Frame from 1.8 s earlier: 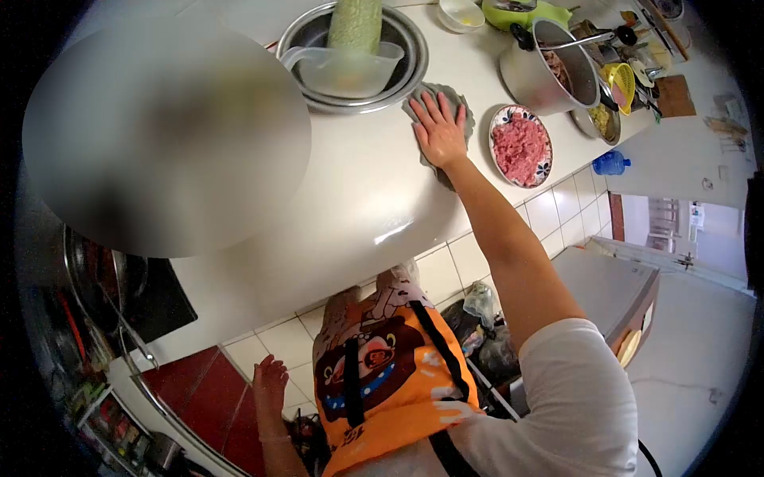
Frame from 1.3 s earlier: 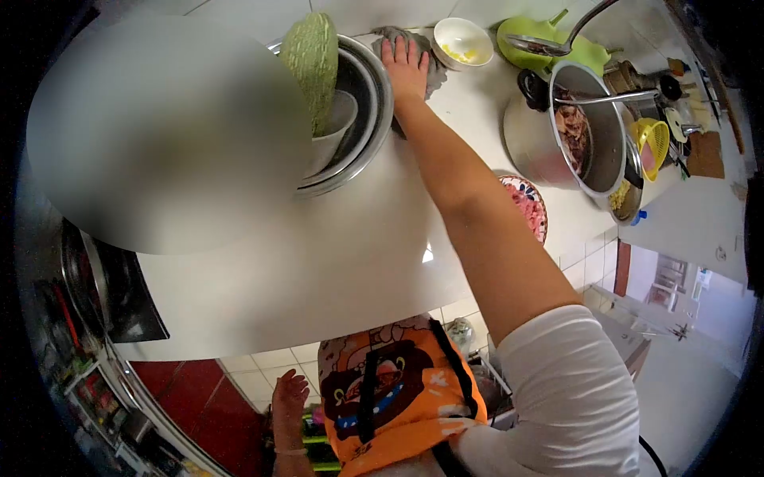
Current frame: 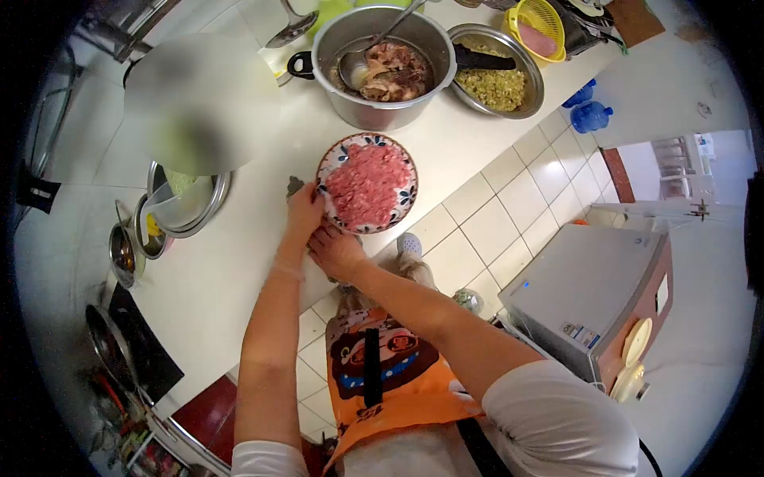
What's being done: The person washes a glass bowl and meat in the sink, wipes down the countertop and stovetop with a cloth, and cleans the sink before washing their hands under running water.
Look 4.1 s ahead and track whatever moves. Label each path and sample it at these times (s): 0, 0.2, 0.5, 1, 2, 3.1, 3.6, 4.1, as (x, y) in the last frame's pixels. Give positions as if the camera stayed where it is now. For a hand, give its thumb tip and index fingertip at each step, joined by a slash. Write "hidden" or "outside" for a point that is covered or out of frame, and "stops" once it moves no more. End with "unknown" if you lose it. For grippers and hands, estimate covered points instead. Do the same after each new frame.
small grey cleaning cloth: (313, 221) (369, 180) (448, 128) (401, 155) (493, 126) (588, 55) (594, 41) (557, 19)
floral plate of minced meat: (366, 182) (341, 185) (325, 199) (326, 203) (382, 175) (423, 140) stops
left hand: (321, 196)/(317, 187) (306, 210)/(309, 205) (302, 236)/(305, 232) (298, 244)/(303, 242) (340, 209)/(344, 205) (516, 189)/(523, 194) (548, 136)/(548, 145) (592, 116)/(588, 122)
right hand: (315, 252)/(311, 235) (359, 233)/(345, 213) (440, 149)/(435, 129) (398, 193)/(386, 175) (501, 147)/(492, 127) (592, 65)/(584, 56) (590, 40)/(585, 34) (557, 15)/(557, 16)

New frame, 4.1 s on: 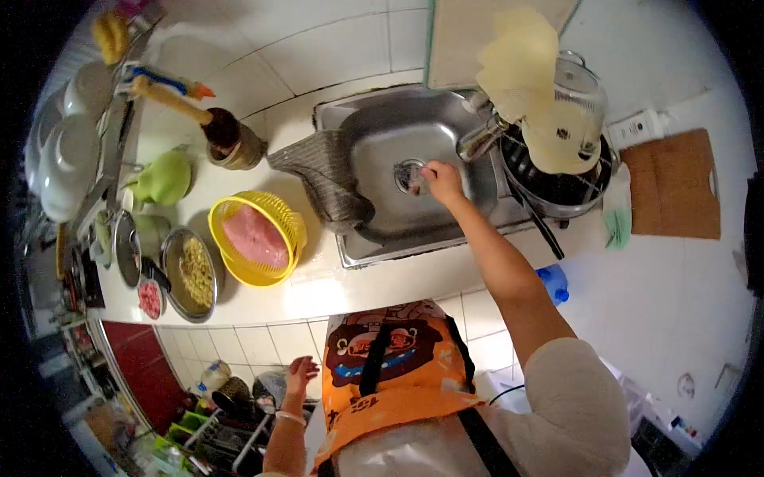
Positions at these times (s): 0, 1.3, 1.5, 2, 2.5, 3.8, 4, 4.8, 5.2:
small grey cleaning cloth: (418, 179) (455, 164) (458, 195) (468, 196) (446, 194) (418, 183) (421, 185) (439, 193) (440, 188)
steel wool scrubber: (405, 175) (405, 175) (403, 169) (410, 175) hidden (419, 163) stops
left hand: (306, 358)/(311, 358) (450, 153)/(450, 153) (437, 168)/(428, 168) (415, 174)/(411, 167) (411, 201)/(411, 195) (365, 132)/(347, 117) (413, 165)/(412, 175) (437, 168)/(444, 167) (428, 164)/(438, 170)
right hand: (425, 170)/(428, 170) (467, 160)/(470, 146) (465, 169)/(467, 164) (464, 178)/(466, 173) (462, 175)/(460, 175) (427, 162)/(430, 165) (414, 170)/(416, 173) (444, 172)/(445, 171) (439, 169)/(444, 164)

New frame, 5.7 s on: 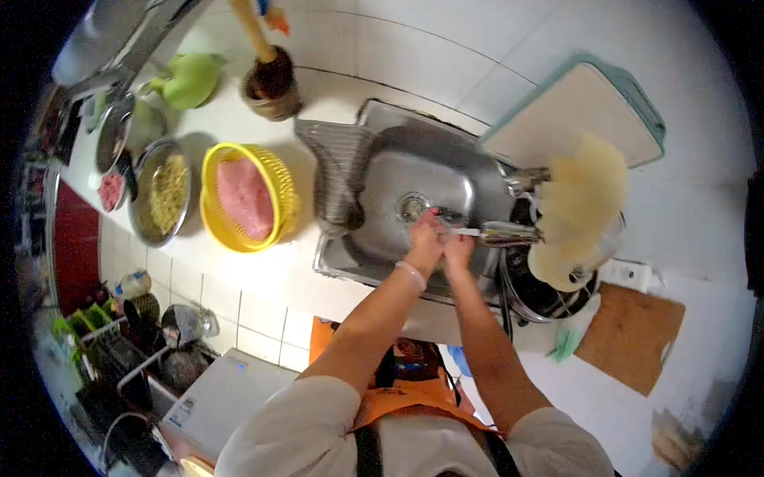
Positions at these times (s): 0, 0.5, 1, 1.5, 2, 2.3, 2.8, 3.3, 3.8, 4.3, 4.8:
small grey cleaning cloth: (443, 235) (409, 240) (413, 218) (412, 223) (411, 227) (395, 144) (349, 77) (316, 113) (369, 118) (313, 114) (375, 118)
grey-brown striped towel: (338, 171) (338, 171) (338, 171) (338, 171) (338, 171) (329, 163) (323, 177) (322, 174) (320, 184) (323, 182) (325, 188)
left hand: (433, 212)/(436, 211) (409, 217)/(402, 223) (407, 208)/(409, 204) (412, 205)/(420, 210) (392, 190)/(378, 167) (343, 212)/(337, 176) (336, 240)/(317, 204) (336, 241)/(319, 205) (334, 244)/(317, 208) (334, 244)/(316, 207) (334, 239)/(316, 201)
right hand: (453, 228)/(454, 228) (500, 214)/(497, 199) (397, 228)/(411, 214) (395, 243)/(397, 232) (400, 227)/(407, 224) (401, 146)/(406, 142) (337, 94)/(344, 77) (325, 133)/(306, 122) (367, 128)/(364, 123) (317, 135)/(302, 131) (398, 125)/(398, 115)

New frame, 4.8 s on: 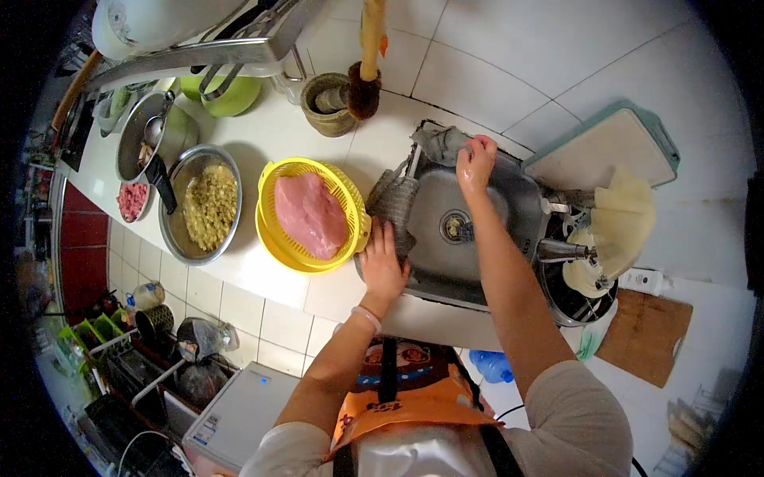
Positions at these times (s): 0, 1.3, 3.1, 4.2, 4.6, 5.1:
small grey cleaning cloth: (442, 143) (377, 169) (443, 234) (512, 255) (515, 242) (502, 229)
left hand: (405, 258)/(390, 222) (397, 214)/(379, 191) (456, 247)/(450, 238) (508, 256)/(504, 249) (453, 199)/(450, 175) (461, 216)/(470, 195)
right hand: (464, 151)/(463, 142) (378, 167)/(373, 160) (470, 251)/(475, 237) (519, 242)/(524, 233) (521, 235)/(517, 235) (499, 225)/(502, 212)

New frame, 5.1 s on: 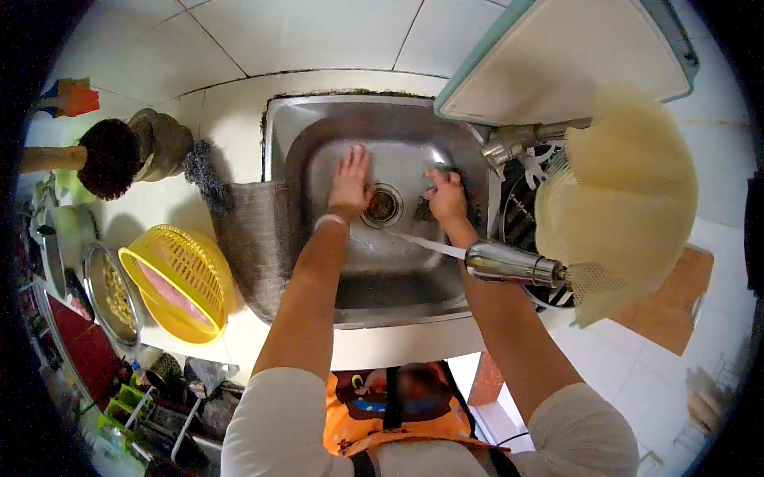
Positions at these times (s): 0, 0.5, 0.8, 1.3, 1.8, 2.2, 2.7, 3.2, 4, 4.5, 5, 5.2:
small grey cleaning cloth: (439, 197) (393, 205) (402, 226) (423, 235) (420, 240) (429, 240) (374, 293) (359, 299) (338, 308) (328, 309) (335, 306) (372, 292)
left hand: (377, 196)/(380, 166) (379, 215)/(374, 202) (397, 208)/(412, 208) (404, 215)/(435, 225) (408, 219)/(401, 205) (395, 209)/(407, 217) (351, 221)/(341, 222) (306, 259)/(304, 254) (296, 313)/(293, 310) (290, 320)/(288, 316) (293, 322)/(290, 318) (321, 315)/(315, 307)
right hand: (434, 192)/(434, 173) (394, 201)/(398, 194) (397, 233)/(404, 228) (428, 206)/(427, 210) (412, 256)/(420, 250) (439, 221)/(437, 218) (375, 298)/(374, 284) (389, 284)/(388, 278) (346, 316)/(340, 315) (339, 314)/(332, 315) (349, 315)/(343, 316) (374, 297)/(371, 294)

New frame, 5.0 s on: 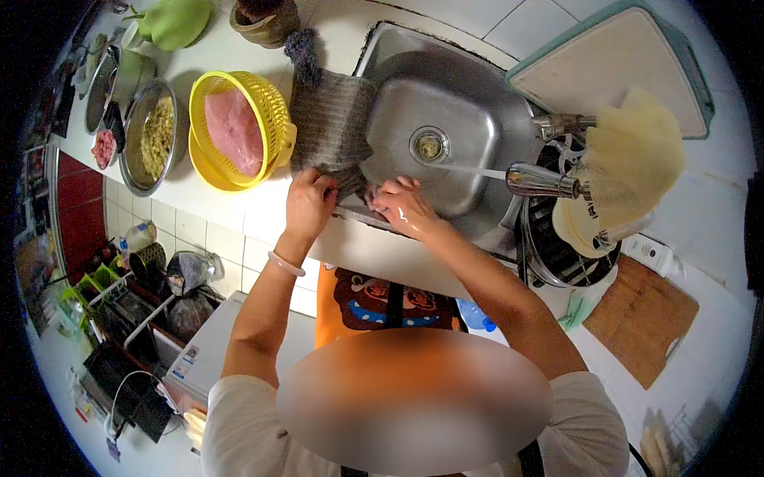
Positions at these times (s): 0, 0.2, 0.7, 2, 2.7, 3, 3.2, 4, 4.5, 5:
small grey cleaning cloth: (374, 197) (408, 199) (358, 196) (363, 195) (436, 170) (470, 159) (466, 170) hidden hidden hidden
left hand: (334, 193)/(334, 188) (360, 199)/(358, 189) (338, 195)/(340, 191) (339, 198)/(341, 190) (477, 146)/(487, 151) (465, 133)/(476, 146) (458, 139)/(466, 152) (464, 155)/(467, 150) (469, 146)/(481, 154) (459, 130)/(467, 140)
right hand: (383, 209)/(377, 208) (408, 204)/(407, 201) (357, 205)/(362, 202) (364, 200)/(368, 196) (469, 152)/(478, 153) (539, 124)/(543, 129) (542, 134)/(542, 137) (458, 154)/(463, 156) (461, 168)/(463, 162) (485, 157)/(492, 157)

